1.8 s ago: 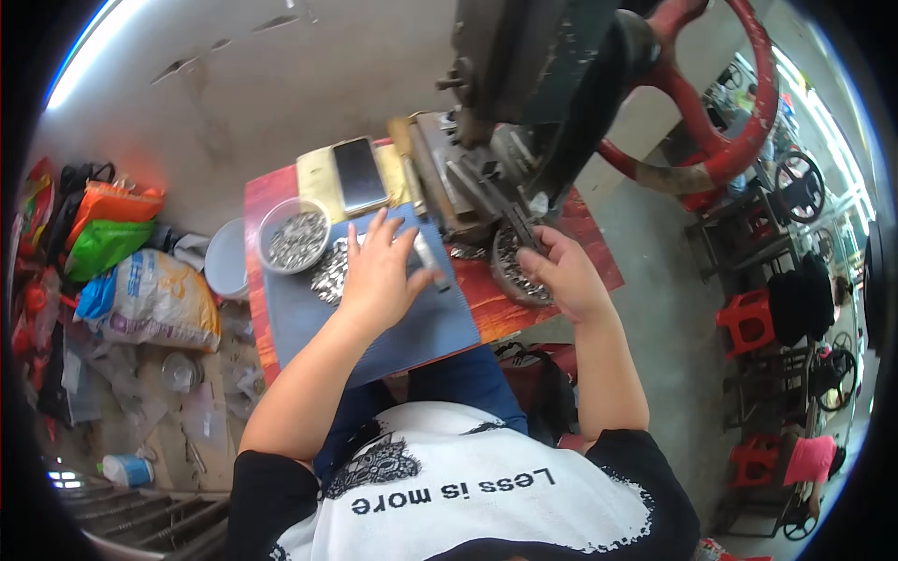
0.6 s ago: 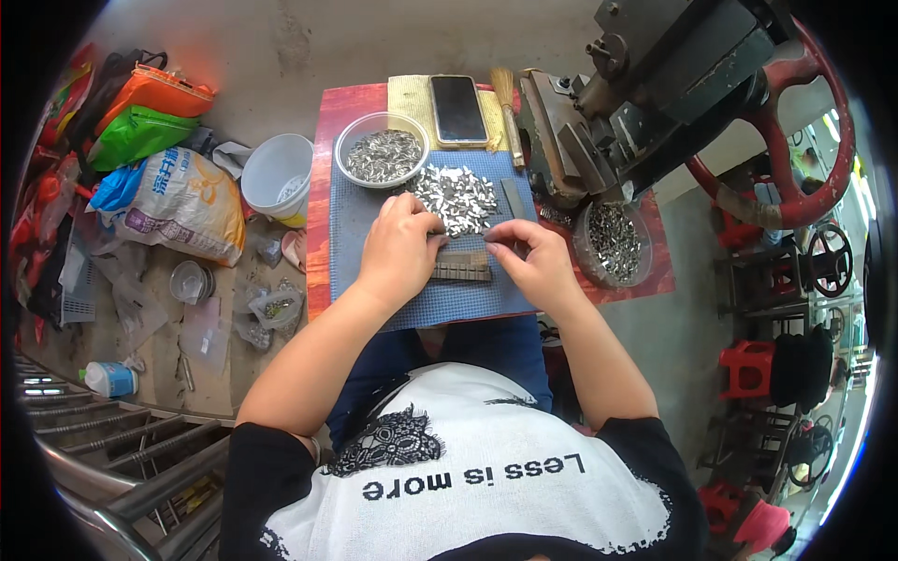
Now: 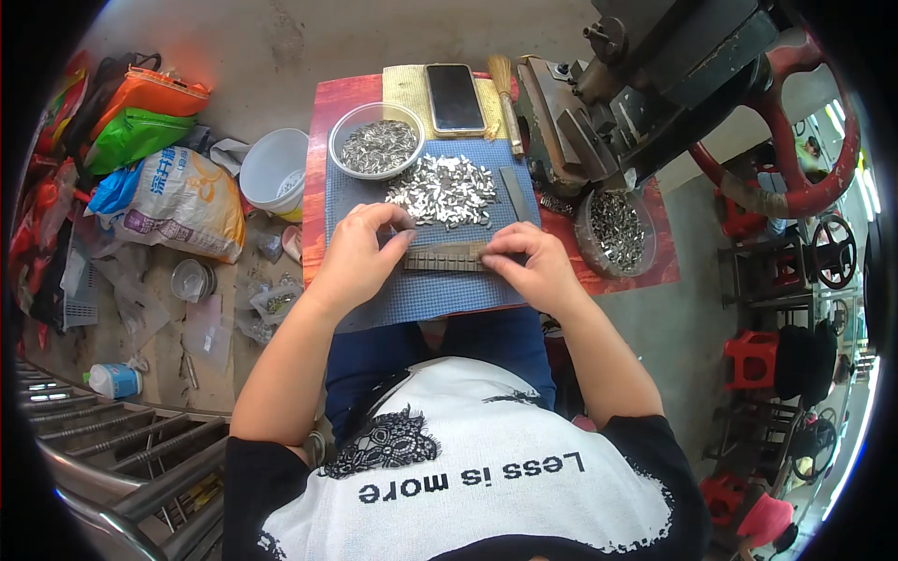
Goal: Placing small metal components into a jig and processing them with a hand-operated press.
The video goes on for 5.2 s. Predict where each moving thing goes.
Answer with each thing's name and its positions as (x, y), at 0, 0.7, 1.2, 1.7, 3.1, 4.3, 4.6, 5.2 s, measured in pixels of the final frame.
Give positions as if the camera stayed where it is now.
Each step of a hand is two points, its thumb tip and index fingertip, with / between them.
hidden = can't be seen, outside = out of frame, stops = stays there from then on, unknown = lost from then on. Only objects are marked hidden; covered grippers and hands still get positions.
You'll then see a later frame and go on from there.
left hand: (406, 238)/(404, 229) (405, 266)/(405, 254) (417, 270)/(411, 250) (438, 227)/(440, 220) (410, 254)/(409, 244) (399, 243)/(398, 236) (401, 246)/(401, 237) (371, 208)/(369, 188)
right hand: (490, 259)/(488, 251) (480, 266)/(481, 256) (461, 227)/(463, 219) (471, 228)/(477, 217) (458, 227)/(463, 220) (443, 251)/(442, 241) (443, 257)/(442, 248) (463, 167)/(469, 147)

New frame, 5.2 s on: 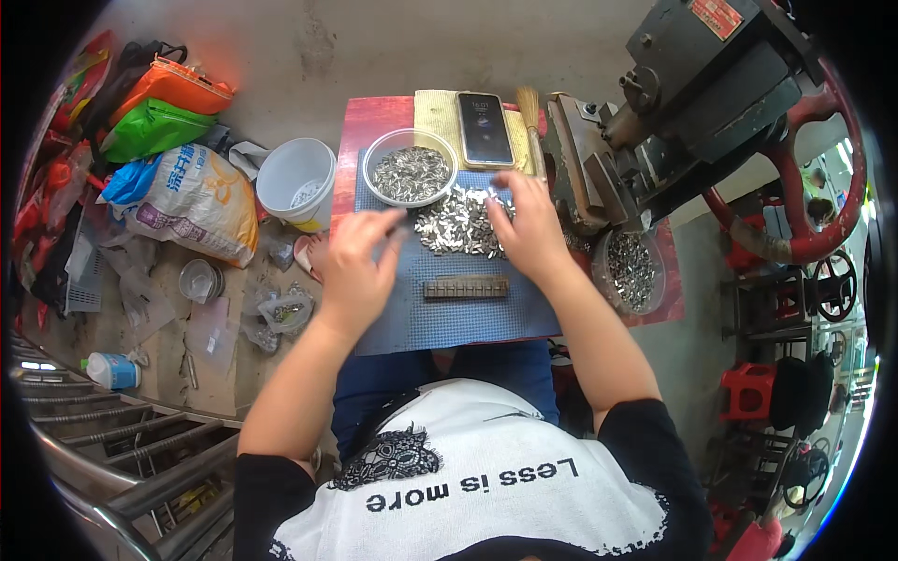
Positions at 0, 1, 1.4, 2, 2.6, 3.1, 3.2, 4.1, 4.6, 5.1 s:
left hand: (403, 234)/(402, 214) (423, 177)/(427, 158) (427, 174)/(427, 165) (418, 170)/(421, 157) (424, 170)/(408, 159) (402, 221)/(397, 211) (414, 265)/(409, 254) (441, 292)/(424, 280) (440, 292)/(422, 279) (423, 293)/(417, 279)
right hand: (492, 201)/(500, 181) (501, 211)/(503, 202) (427, 161)/(436, 163) (413, 159)/(433, 161) (416, 148)/(423, 154) (435, 226)/(443, 227) (438, 262)/(445, 256) (449, 276)/(454, 265) (459, 277)/(464, 265) (477, 278)/(481, 269)

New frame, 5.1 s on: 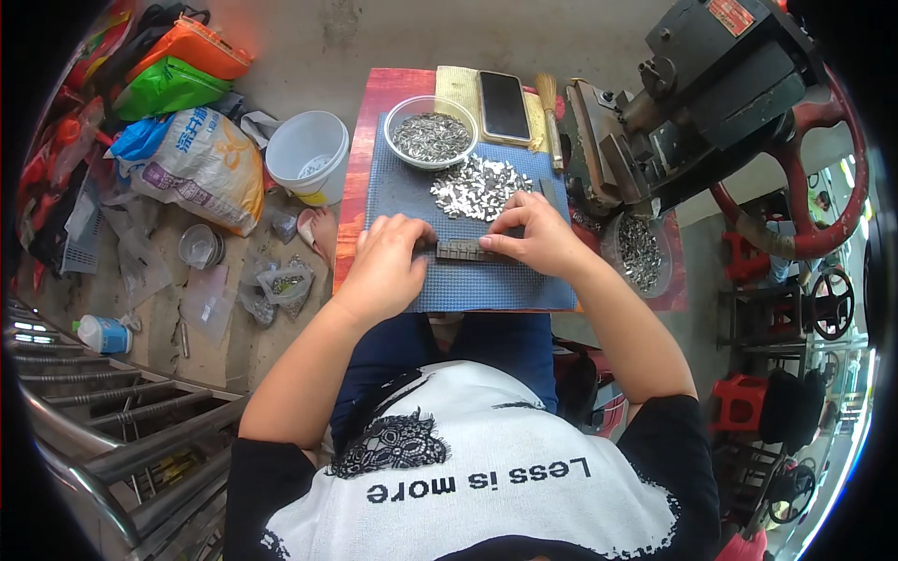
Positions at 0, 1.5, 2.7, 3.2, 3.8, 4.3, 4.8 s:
slotted dark metal jig bar: (464, 251) (464, 251) (468, 263) (646, 163) (628, 175) (626, 168) (620, 152)
flat grey metal strip: (547, 191) hidden (468, 255) (648, 153) (634, 167) (639, 160) (632, 146)
left hand: (433, 259)/(428, 244) (416, 175)/(412, 166) (439, 266)/(431, 248) (605, 215)/(584, 117) (626, 214)/(603, 117) (624, 207)/(592, 110) (619, 189)/(584, 88)
right hand: (487, 249)/(492, 241) (535, 182)/(541, 180) (492, 272)/(492, 253) (637, 179)/(649, 177) (641, 161)/(634, 166) (712, 203)/(709, 210) (801, 221)/(807, 224)

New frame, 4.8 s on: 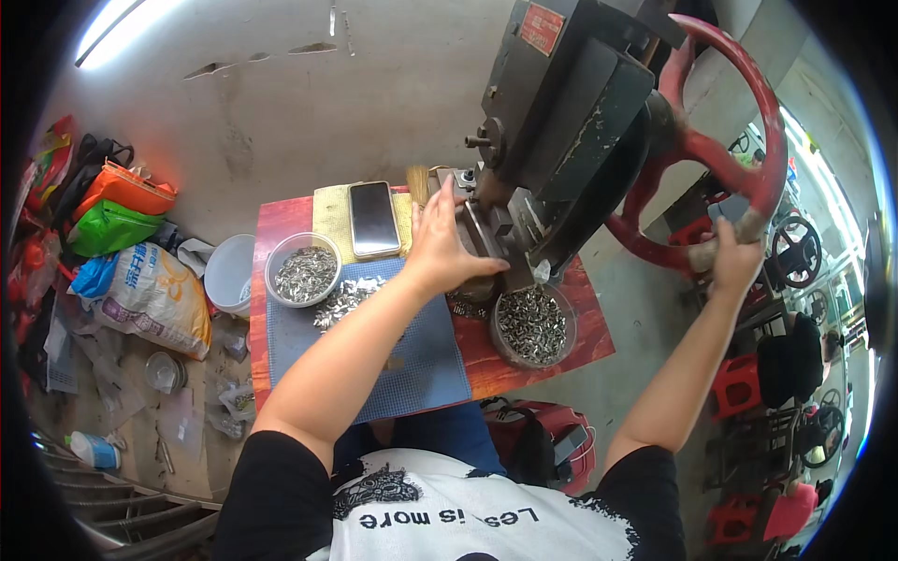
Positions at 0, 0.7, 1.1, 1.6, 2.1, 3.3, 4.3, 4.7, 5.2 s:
slotted dark metal jig bar: (485, 233) (489, 237) (496, 250) (553, 289) (555, 301) (376, 370) (376, 370) (376, 370) (362, 374)
flat grey metal strip: (485, 229) (490, 233) (499, 247) (465, 290) (435, 326) hidden (402, 313) stops
left hand: (500, 267)/(442, 175) (506, 272)/(452, 184) (513, 289)/(457, 198) (537, 356)/(538, 253) (435, 347)/(422, 279) (368, 336)/(367, 329) (353, 341)/(352, 334) (343, 353)/(342, 346) (348, 370)/(345, 363)
right hand: (720, 214)/(729, 213) (697, 229)/(703, 235) (670, 238)/(675, 242) (554, 309)/(557, 302) (560, 294)/(544, 300) (404, 321)/(408, 312) (414, 339)/(413, 331) (411, 334)/(414, 327) (403, 366)/(404, 357)

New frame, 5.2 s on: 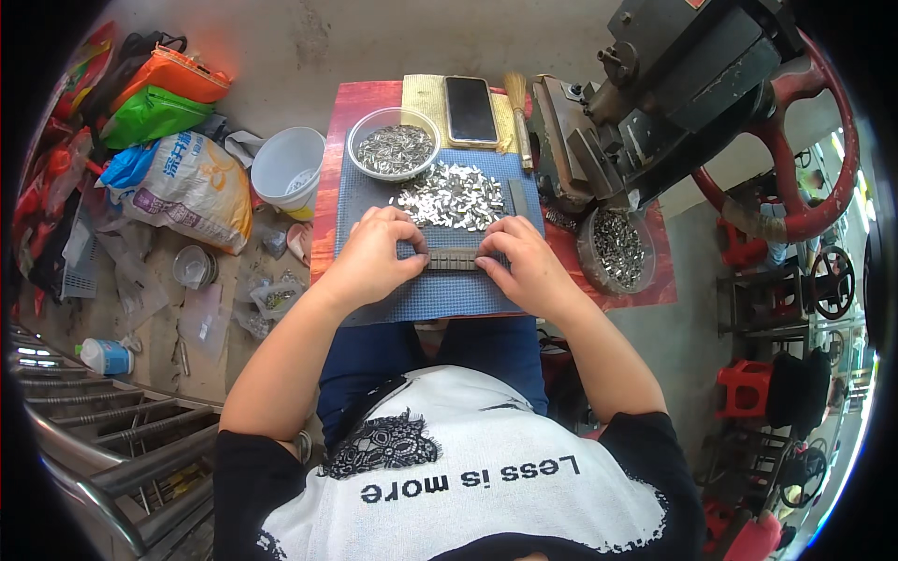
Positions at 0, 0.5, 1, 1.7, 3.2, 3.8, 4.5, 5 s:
slotted dark metal jig bar: (453, 259) (473, 259) stops
left hand: (421, 261)/(419, 253) (457, 236)/(460, 225) (453, 236)/(449, 227) (468, 262)/(465, 253) (445, 259)/(446, 253) (446, 223)/(447, 213) (423, 228)/(423, 221) (420, 235)/(415, 227)
right hand: (483, 264)/(487, 254) (499, 253)/(501, 245) (498, 266)/(498, 255) (509, 226)/(507, 213) (468, 227)/(473, 219) (476, 237)/(477, 228) (453, 263)/(452, 252) (456, 229)/(461, 222)

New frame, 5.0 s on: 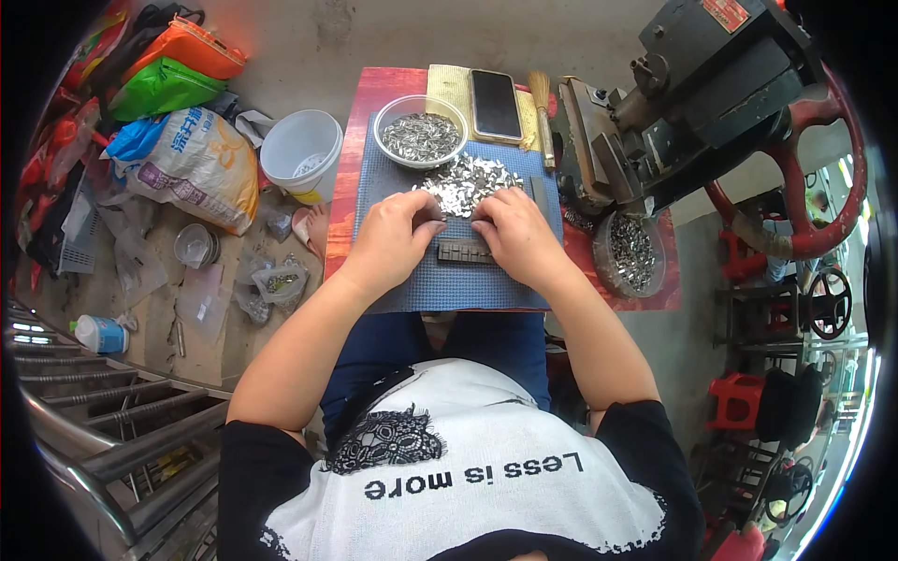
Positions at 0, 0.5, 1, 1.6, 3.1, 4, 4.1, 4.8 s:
left hand: (440, 226)/(435, 217) (426, 233)/(430, 225) (435, 257)/(434, 232) (435, 265)/(433, 238) (432, 141)/(437, 133) (428, 137)/(407, 127) (428, 138)/(408, 127) (449, 263)/(430, 244)
right hand: (476, 223)/(480, 216) (457, 252)/(459, 243) (496, 230)/(494, 224) (502, 251)/(516, 247) (428, 129)/(440, 130) (423, 120)/(428, 125) (422, 124)/(429, 130) (448, 244)/(455, 235)

